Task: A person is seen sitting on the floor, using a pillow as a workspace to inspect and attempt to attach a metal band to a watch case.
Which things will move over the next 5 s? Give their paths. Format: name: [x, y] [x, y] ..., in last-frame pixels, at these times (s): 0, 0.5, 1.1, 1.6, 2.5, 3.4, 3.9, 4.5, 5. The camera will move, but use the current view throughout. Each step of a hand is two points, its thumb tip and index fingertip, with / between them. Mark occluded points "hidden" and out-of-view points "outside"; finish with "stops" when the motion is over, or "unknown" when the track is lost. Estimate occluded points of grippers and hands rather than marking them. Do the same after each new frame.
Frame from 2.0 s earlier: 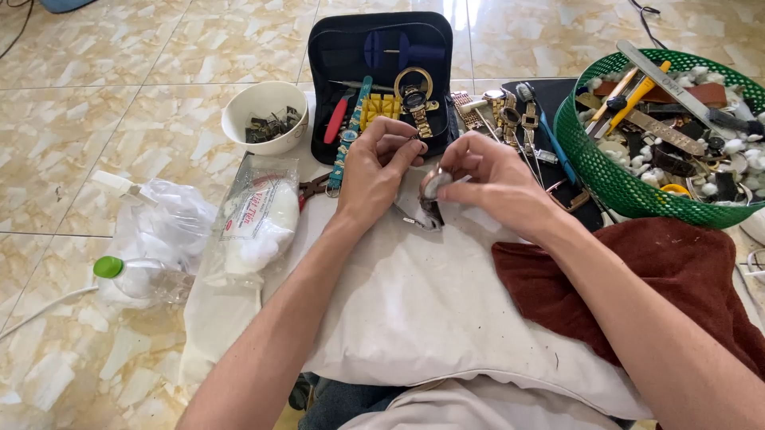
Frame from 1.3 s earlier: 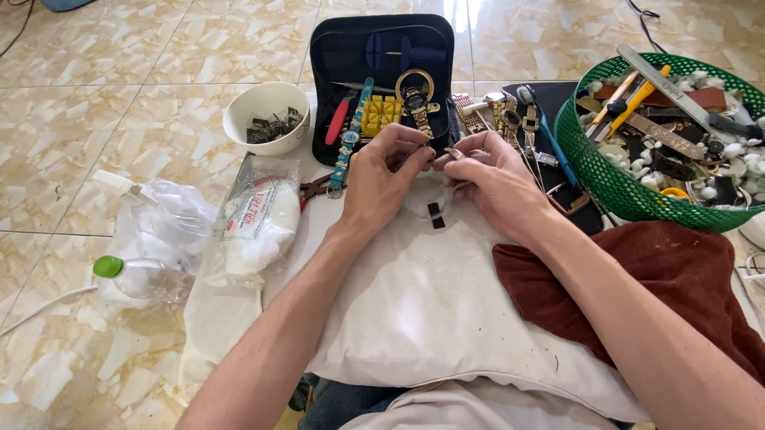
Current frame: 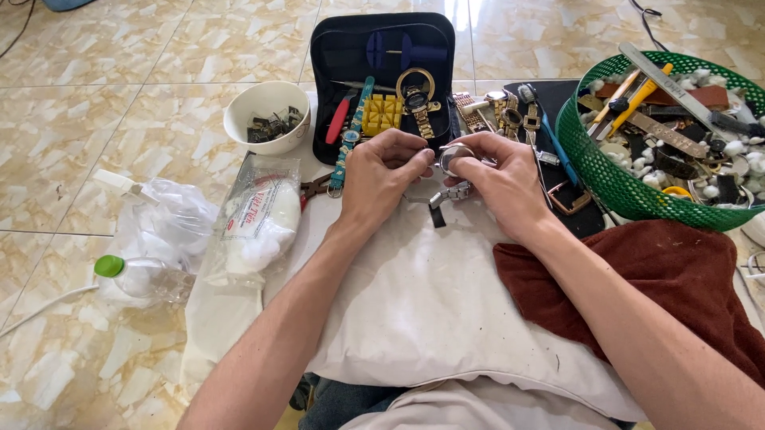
right hand: [443, 170]/[438, 147] [448, 171]/[440, 149] [447, 171]/[442, 151] [451, 171]/[447, 153] stops

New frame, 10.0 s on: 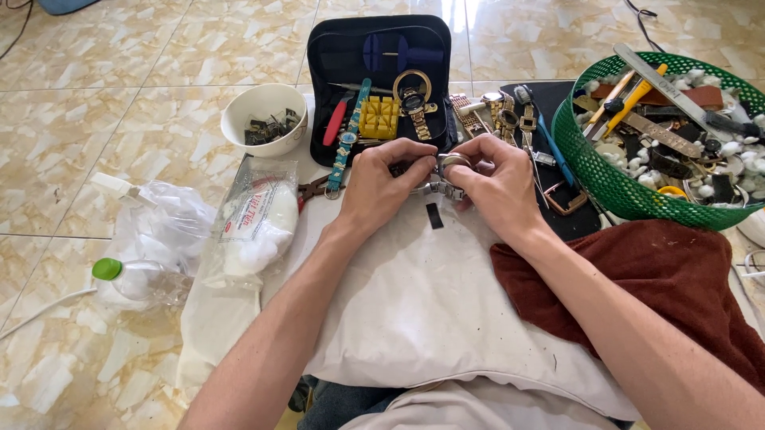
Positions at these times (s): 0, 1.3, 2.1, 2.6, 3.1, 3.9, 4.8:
left hand: [432, 162]/[438, 151] [433, 168]/[442, 155] [433, 167]/[443, 154] [433, 168]/[444, 154] [436, 169]/[441, 154] [439, 176]/[439, 160] [441, 175]/[442, 158]

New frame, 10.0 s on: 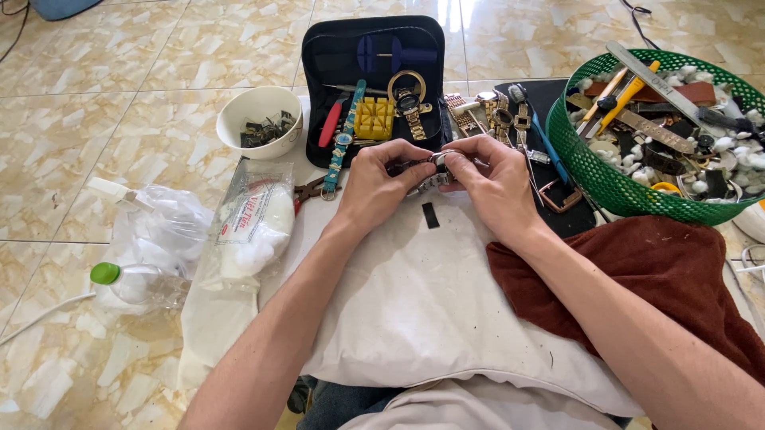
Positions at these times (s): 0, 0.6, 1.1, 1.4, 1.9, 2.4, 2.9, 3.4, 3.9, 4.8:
silver wristwatch with metal link band: [439, 171] [441, 170] [448, 159] [447, 161] [455, 174] [455, 187] [458, 188] [434, 170] [426, 179] [426, 183]
left hand: [437, 171]/[434, 157] [437, 176]/[435, 161] [431, 169]/[440, 156] [425, 164]/[435, 156] [442, 171]/[439, 146] [446, 176]/[451, 154] [452, 181]/[461, 164] [427, 165]/[432, 158] [429, 167]/[432, 163] [435, 161]/[440, 163]
right hand: [448, 157]/[442, 146] [444, 162]/[441, 151] [454, 154]/[458, 123] [450, 159]/[460, 138] [445, 150]/[440, 130] [442, 156]/[437, 155] [468, 126]/[445, 159] [431, 171]/[447, 147] [437, 171]/[439, 155] [446, 163]/[442, 151]

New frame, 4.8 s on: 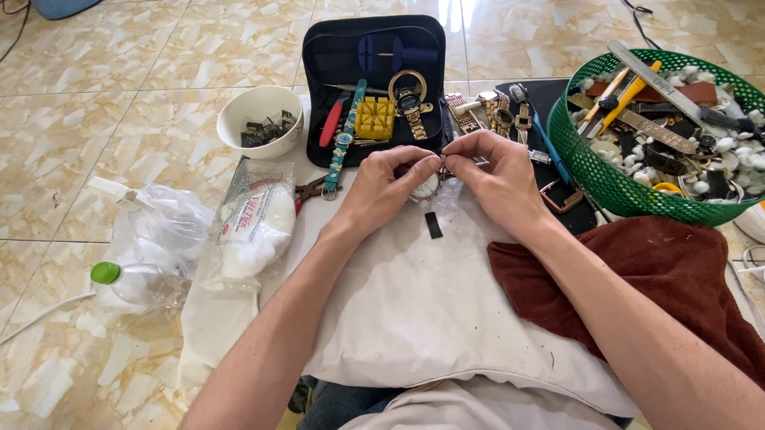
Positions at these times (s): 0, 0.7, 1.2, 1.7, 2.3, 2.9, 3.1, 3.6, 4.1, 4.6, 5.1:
left hand: [436, 161]/[442, 163] [441, 164]/[442, 149] [432, 156]/[424, 154] [438, 193]/[438, 154] [430, 193]/[420, 150] [431, 192]/[418, 152] [430, 196]/[428, 155] [421, 197]/[432, 153] stops

